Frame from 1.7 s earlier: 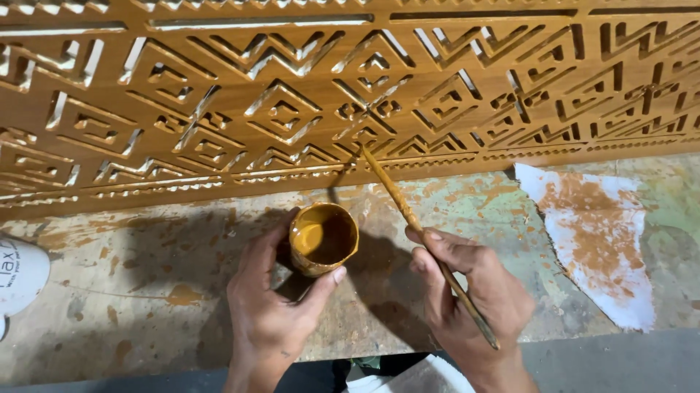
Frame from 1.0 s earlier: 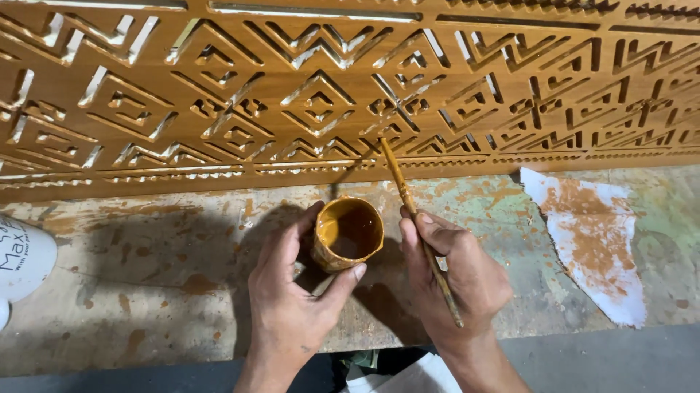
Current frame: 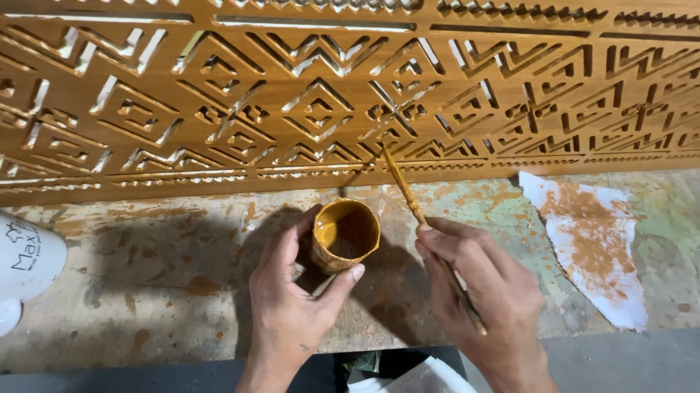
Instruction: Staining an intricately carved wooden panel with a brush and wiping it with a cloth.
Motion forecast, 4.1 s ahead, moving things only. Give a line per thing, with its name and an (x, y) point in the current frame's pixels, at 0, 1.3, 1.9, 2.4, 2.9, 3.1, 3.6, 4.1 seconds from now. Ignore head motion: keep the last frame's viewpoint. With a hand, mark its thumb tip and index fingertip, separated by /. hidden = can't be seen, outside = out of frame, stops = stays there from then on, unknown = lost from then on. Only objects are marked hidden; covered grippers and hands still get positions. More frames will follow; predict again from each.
small paint-stained cup: (345, 235) (344, 240) (354, 244) (359, 253) (351, 245) stops
long thin paintbrush: (434, 240) (444, 229) (534, 266) (511, 277) (529, 272) (545, 256) (500, 204) (447, 226)
left hand: (356, 264)/(315, 213) (353, 269)/(317, 215) (354, 274)/(322, 211) (355, 281)/(330, 214) (353, 275)/(321, 212) (354, 272)/(315, 213) stops
right hand: (424, 243)/(431, 237) (427, 218)/(445, 218) (599, 275)/(563, 270) (490, 281)/(484, 264) (578, 288)/(572, 272) (588, 272)/(577, 261) (503, 205)/(509, 199) (437, 218)/(452, 227)

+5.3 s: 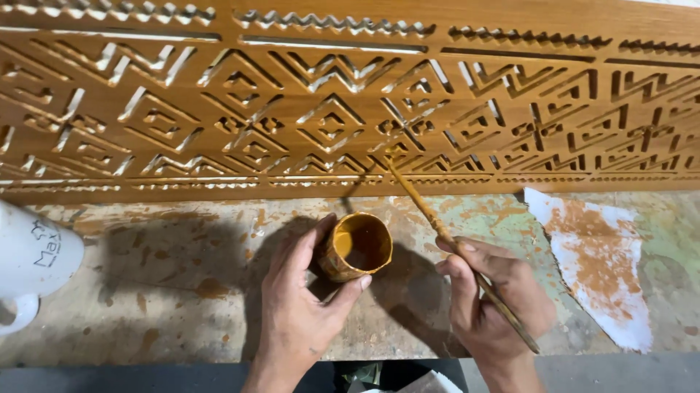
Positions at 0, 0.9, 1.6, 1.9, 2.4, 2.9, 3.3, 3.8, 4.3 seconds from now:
long thin paintbrush: (460, 254) (459, 233) (462, 245) (463, 241) (481, 240) (484, 232) (490, 232) (479, 242) (438, 241)
left hand: (364, 277)/(328, 222) (364, 277)/(329, 221) (368, 277)/(328, 224) (369, 276)/(330, 225) (369, 277)/(334, 224) (364, 277)/(341, 231) (371, 275)/(352, 229) (372, 275)/(342, 227) (363, 276)/(323, 230)
right hand: (455, 254)/(471, 255) (444, 223)/(463, 225) (446, 243)/(459, 237) (449, 236)/(463, 235) (469, 242)/(483, 238) (472, 234)/(490, 228) (478, 235)/(493, 231) (465, 245)/(485, 239) (438, 250)/(438, 245)

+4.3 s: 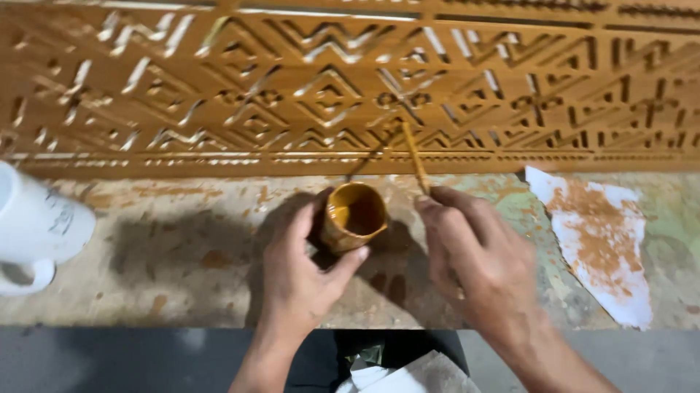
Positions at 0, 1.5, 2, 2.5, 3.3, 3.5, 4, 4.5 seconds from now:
small paint-stained cup: (354, 216) (348, 225) (354, 235) (349, 232) (342, 220) stops
long thin paintbrush: (431, 207) (480, 227) (496, 267) (496, 264) (537, 233) (504, 199) (453, 192) (422, 208)
left hand: (359, 246)/(320, 202) (353, 256)/(316, 199) (347, 263)/(318, 198) (347, 261)/(315, 198) (351, 250)/(311, 196) (348, 251)/(310, 195) stops
right hand: (431, 217)/(430, 210) (467, 220)/(482, 217) (532, 266)/(523, 264) (516, 271)/(510, 259) (561, 248)/(554, 239) (510, 202)/(512, 194) (438, 184)/(445, 182) (439, 227)/(402, 204)

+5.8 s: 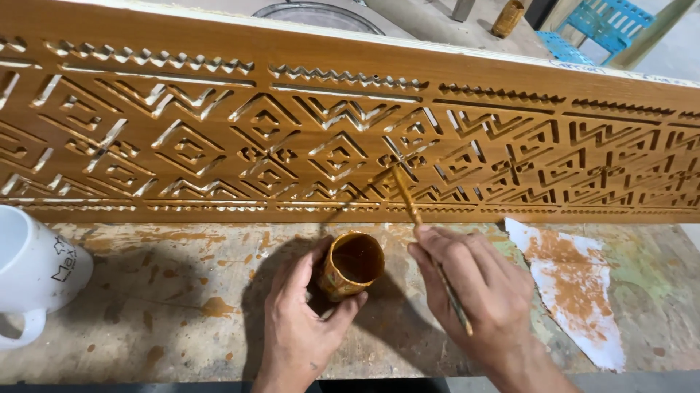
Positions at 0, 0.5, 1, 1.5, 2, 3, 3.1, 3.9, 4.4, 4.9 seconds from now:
long thin paintbrush: (431, 249) (428, 252) (439, 242) (442, 241) (465, 241) (474, 250) (457, 250) (452, 257) (454, 258) (432, 273)
right hand: (417, 247)/(428, 233) (415, 248)/(424, 243) (425, 244)/(439, 234) (428, 242)/(441, 237) (453, 241)/(464, 234) (455, 249)/(473, 245) (441, 250)/(457, 248) (440, 259)/(449, 250) (453, 255)/(459, 253) (428, 271)/(434, 273)

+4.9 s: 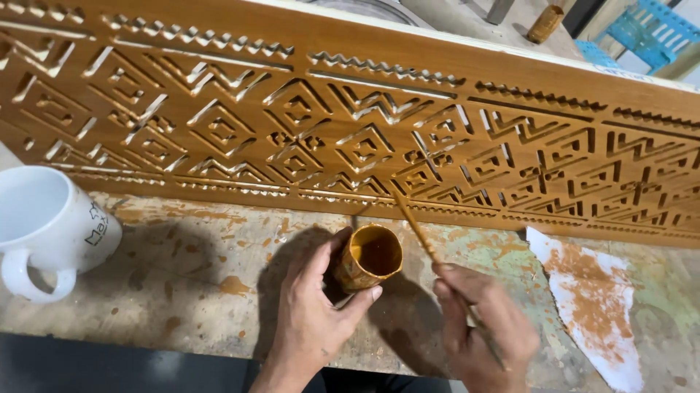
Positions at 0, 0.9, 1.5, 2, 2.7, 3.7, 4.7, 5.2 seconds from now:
long thin paintbrush: (448, 278) (418, 276) (429, 281) (417, 267) (437, 270) (430, 272) (419, 277) (423, 279)
left hand: (376, 287)/(347, 233) (366, 289)/(336, 235) stops
right hand: (445, 276)/(451, 278) (412, 277)/(410, 263) (417, 272)/(419, 267) (406, 260)/(409, 253) (423, 261)/(440, 259) (427, 277)/(434, 278) (407, 270)/(419, 270) (415, 278)/(422, 272)

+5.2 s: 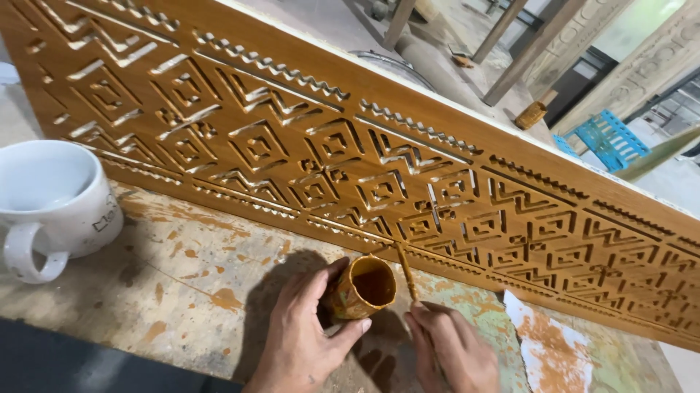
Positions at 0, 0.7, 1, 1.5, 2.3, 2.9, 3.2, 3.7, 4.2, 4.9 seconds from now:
small paint-stained cup: (364, 287) (364, 286) (364, 285) (371, 294) (386, 313) (391, 283) (394, 273) (389, 285) stops
long thin paintbrush: (419, 317) (419, 315) (426, 316) (546, 344) (500, 374) (523, 362) (522, 356) (541, 331) (523, 306) (519, 320)
left hand: (364, 320)/(339, 264) (364, 321)/(340, 260) (364, 321)/(338, 260) (366, 325)/(348, 264) (371, 340)/(371, 273) (389, 318)/(372, 257) (397, 303)/(381, 250) (389, 316)/(375, 261) (387, 317)/(367, 262) (390, 314)/(373, 265)
right hand: (411, 315)/(419, 310) (421, 331)/(410, 315) (419, 318)/(420, 304) (586, 363)/(569, 350) (486, 375)/(481, 367) (547, 377)/(535, 366) (538, 375)/(531, 361) (543, 335)/(543, 326) (517, 297)/(523, 292) (507, 304)/(517, 304)

